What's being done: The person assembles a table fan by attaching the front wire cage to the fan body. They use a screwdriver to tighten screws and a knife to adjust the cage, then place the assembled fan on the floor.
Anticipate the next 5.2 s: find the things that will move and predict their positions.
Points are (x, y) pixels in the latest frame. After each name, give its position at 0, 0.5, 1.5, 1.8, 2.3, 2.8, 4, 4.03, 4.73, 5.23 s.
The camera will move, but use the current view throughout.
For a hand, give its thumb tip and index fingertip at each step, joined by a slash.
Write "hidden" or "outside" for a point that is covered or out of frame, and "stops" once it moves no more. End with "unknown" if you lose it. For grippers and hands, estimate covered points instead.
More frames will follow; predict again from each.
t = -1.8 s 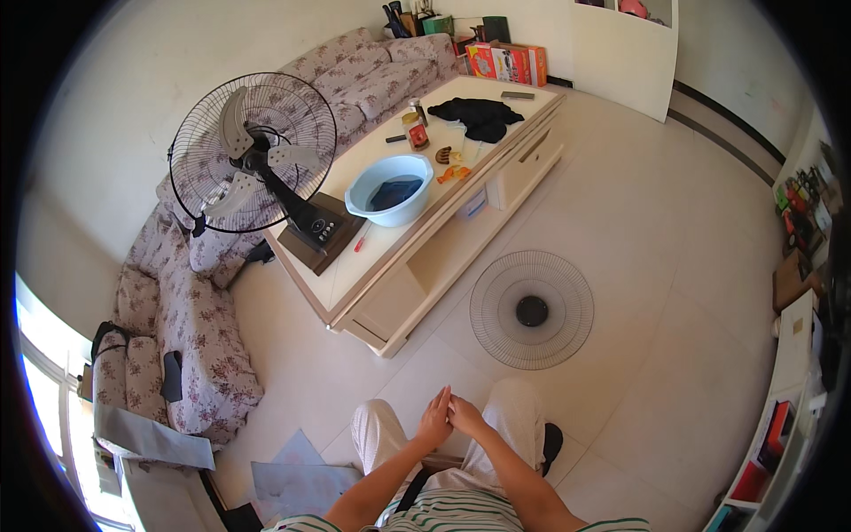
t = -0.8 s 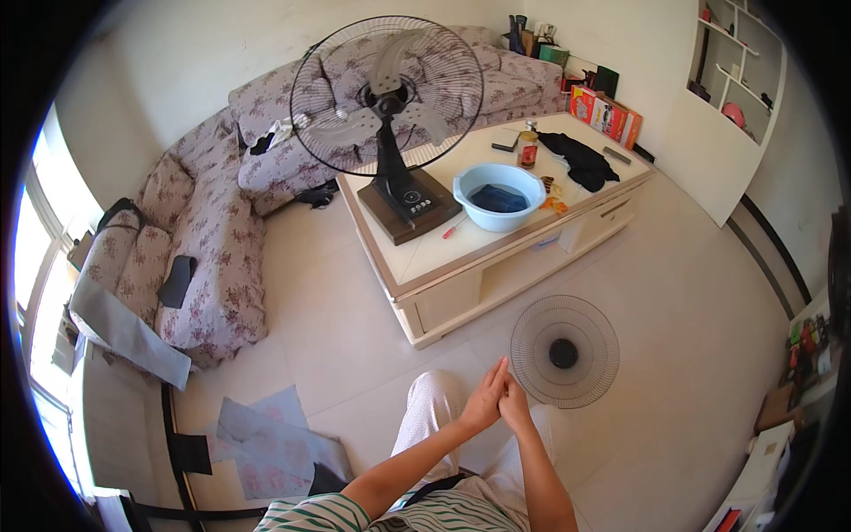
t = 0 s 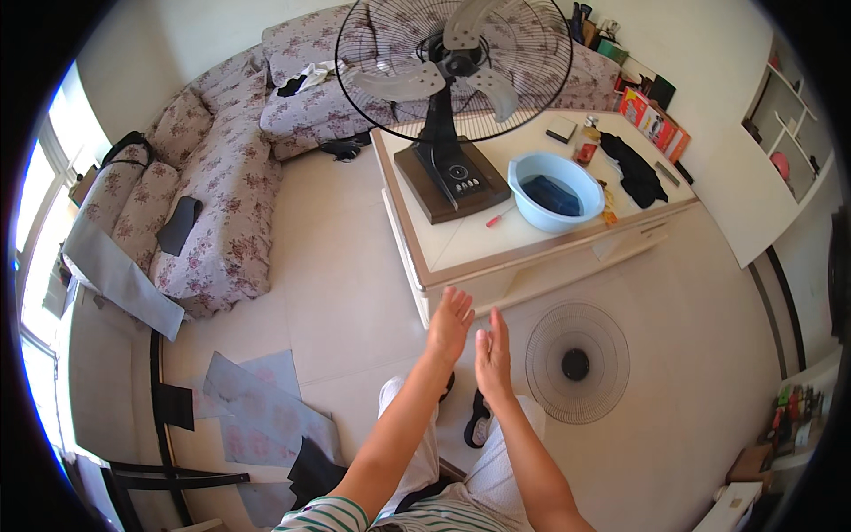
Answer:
thin black cleaning brush: hidden (417, 137) (417, 137) (417, 135) (384, 150) (366, 225) (606, 381) (606, 380) (538, 321) (471, 277)
left hand: (449, 293)/(457, 290) (362, 252)/(348, 238) (385, 256)/(357, 230) (375, 255)/(348, 232) (377, 253)/(349, 230) (412, 254)/(398, 229) (578, 353)/(567, 357) (574, 351)/(562, 358) (518, 324)/(508, 335) (461, 296)/(464, 316)
right hand: (477, 333)/(492, 311) (403, 256)/(411, 236) (393, 156)/(411, 156) (395, 157)/(411, 154) (387, 173)/(386, 172) (410, 238)/(406, 232) (595, 399)/(592, 391) (595, 400)/(593, 392) (530, 347)/(528, 337) (483, 304)/(469, 316)

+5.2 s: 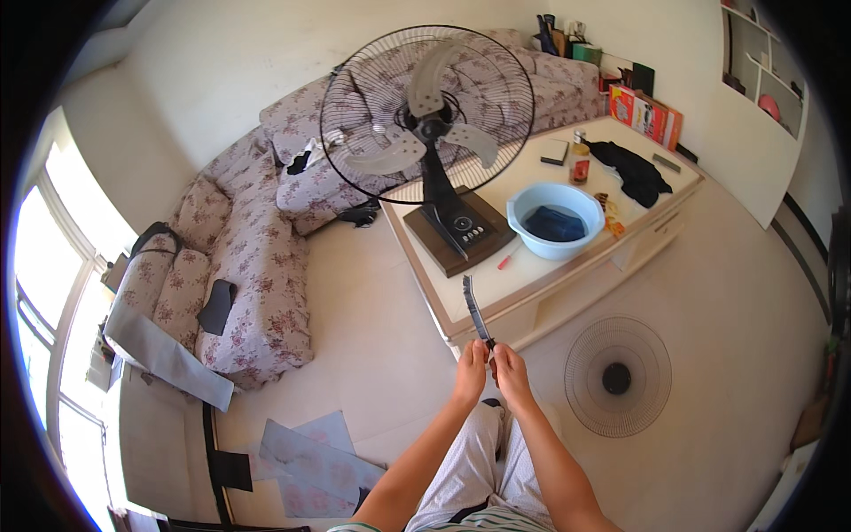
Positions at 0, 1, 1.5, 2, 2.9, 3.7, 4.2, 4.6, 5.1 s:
round wire fan grille: (617, 378) (617, 378) (617, 378) (617, 378) (608, 393) (576, 386) (567, 358) (560, 343) (504, 350)
thin black cleaning brush: (480, 323) (579, 339) (609, 442) (606, 439) (659, 391) (630, 357) (617, 385) (567, 352) (514, 360)
left hand: (477, 340)/(484, 358) (531, 364)/(527, 347) (561, 403)/(558, 379) (560, 411)/(560, 390) (601, 438)/(610, 422) (569, 384)/(577, 395) (533, 352)/(552, 363) (510, 341)/(532, 351) (422, 365)/(449, 364)
right hand: (498, 344)/(488, 358) (567, 366)/(561, 379) (596, 446)/(586, 449) (594, 440)/(588, 442) (638, 414)/(636, 422) (629, 376)/(620, 383) (604, 412)/(597, 410) (572, 385)/(573, 384) (526, 390)/(531, 389)

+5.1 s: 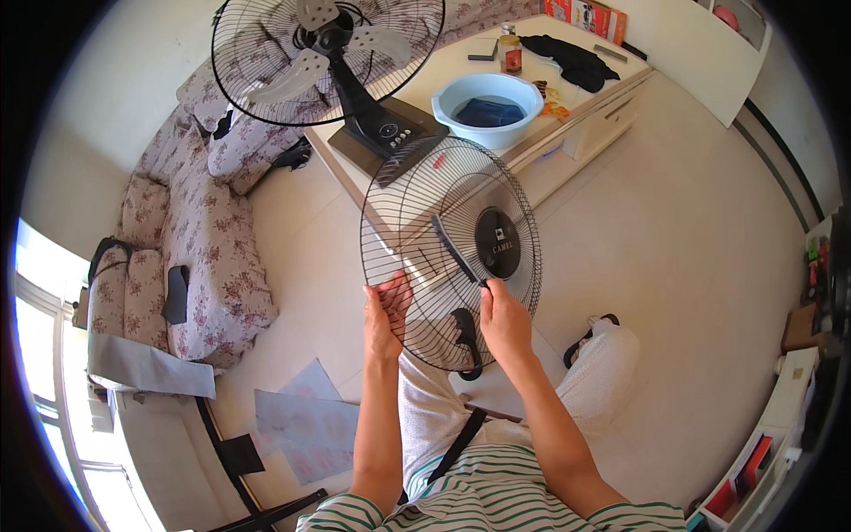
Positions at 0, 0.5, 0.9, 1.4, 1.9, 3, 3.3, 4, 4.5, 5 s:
thin black cleaning brush: (460, 257) (440, 267) (448, 278) (423, 295) (417, 290) (442, 266) (446, 263) (439, 303) (452, 270) (449, 260)
left hand: (364, 285)/(395, 277) (337, 327)/(360, 307) (352, 330)/(366, 314) (368, 327)/(390, 328) (366, 325)/(388, 324) (350, 305)/(366, 312) (352, 305)/(368, 312) (353, 306)/(367, 312) (354, 307)/(367, 318) (357, 307)/(365, 323)
right hand: (483, 290)/(489, 288) (464, 298)/(470, 296) (473, 304)/(479, 302) (438, 314)/(447, 317) (429, 309)/(437, 310) (475, 282)/(482, 282) (471, 280)/(480, 282) (459, 314)/(467, 313) (471, 292)/(483, 292) (477, 278)/(488, 281)

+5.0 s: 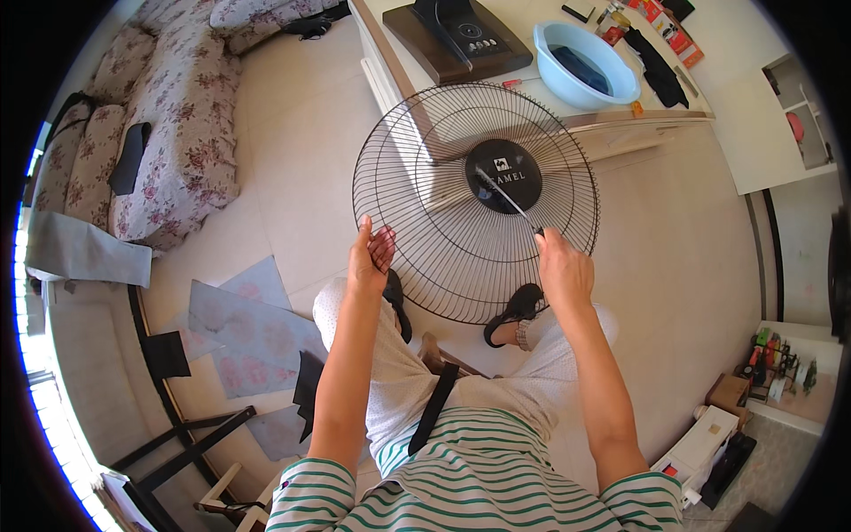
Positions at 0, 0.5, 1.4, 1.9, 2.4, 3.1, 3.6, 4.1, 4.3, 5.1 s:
thin black cleaning brush: (513, 205) (494, 233) (602, 235) (599, 241) (471, 228) (479, 227) (461, 261) (477, 260) (477, 247) (505, 206)
left hand: (367, 217)/(370, 238) (363, 210)/(371, 227) (330, 214)/(354, 216) (371, 261)/(378, 264) (375, 254)/(378, 264) (367, 252)/(372, 261) (366, 248)/(372, 256) (363, 245)/(373, 248) stops
right hand: (539, 238)/(549, 246) (526, 256)/(539, 260) (593, 255)/(585, 260) (600, 275)/(602, 268) (510, 255)/(502, 235) (510, 264)/(504, 245) (494, 288)/(491, 268) (507, 276)/(501, 261) (515, 267)/(508, 252) (533, 246)/(525, 233)

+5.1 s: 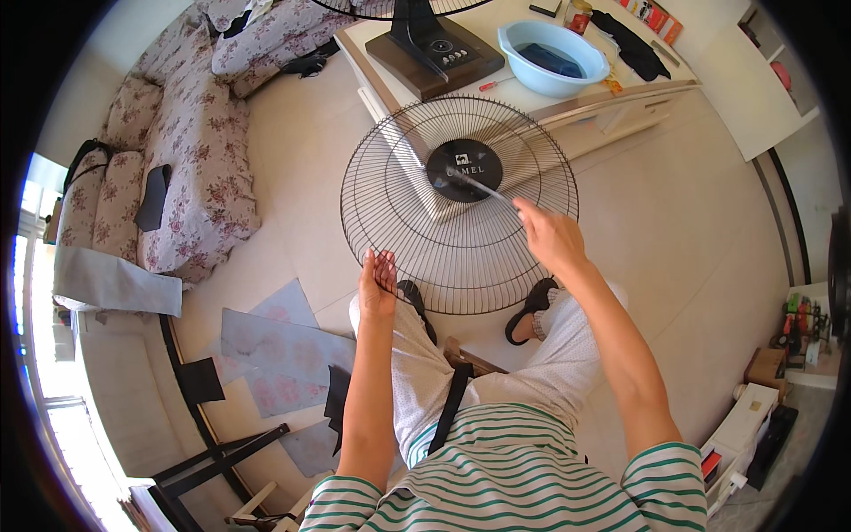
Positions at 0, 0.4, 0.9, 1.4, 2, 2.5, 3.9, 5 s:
round wire fan grille: (460, 201) (457, 203) (448, 205) (436, 207) (438, 204) (437, 206) (442, 205) (441, 212)
thin black cleaning brush: (489, 192) (521, 178) (575, 217) (560, 212) (439, 249) (453, 207) (444, 250) (572, 222)
left hand: (365, 250)/(381, 254) (359, 250)/(371, 255) (340, 246)/(359, 247) (391, 280)/(365, 284) (394, 274)/(367, 278) (393, 274)/(366, 278) (385, 272)/(358, 273) (338, 273)/(336, 265)
right hand: (521, 225)/(513, 214) (540, 206)/(546, 191) (568, 228)/(558, 239) (565, 239)/(566, 238) (474, 256)/(488, 258) (486, 227)/(501, 230) (482, 261)/(498, 259) (561, 235)/(556, 251)

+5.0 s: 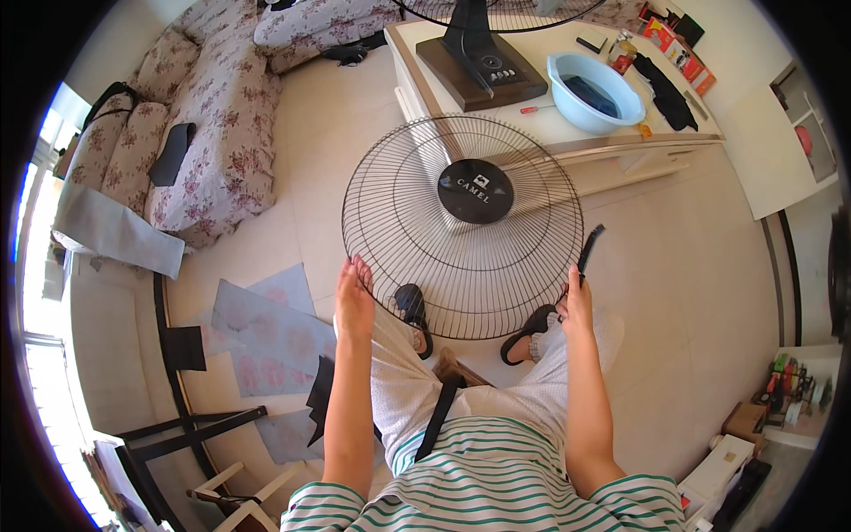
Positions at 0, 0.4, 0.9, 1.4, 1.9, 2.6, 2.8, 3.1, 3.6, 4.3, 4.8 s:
round wire fan grille: (464, 223) (464, 225) (464, 221) (463, 216) (464, 219) (458, 216) (455, 216) (453, 214) stops
thin black cleaning brush: (586, 253) (578, 267) (461, 255) (462, 233) (481, 213) (480, 231) (485, 203) (470, 217) (475, 199) (467, 225) (486, 189)
left hand: (353, 266)/(349, 257) (407, 292)/(391, 290) (403, 282)/(386, 282) (403, 277)/(385, 275) (401, 278)/(384, 277) (385, 270)/(365, 267) (380, 268)/(357, 264) stops
right hand: (574, 263)/(567, 278) (572, 287)/(567, 299) (498, 285)/(476, 259) (507, 263)/(484, 235) (512, 261)/(492, 232) (523, 254)/(497, 233) (535, 231)/(506, 215) (523, 218)/(497, 213) (526, 198)/(505, 192) (523, 212)/(501, 208) (535, 190)/(513, 184)

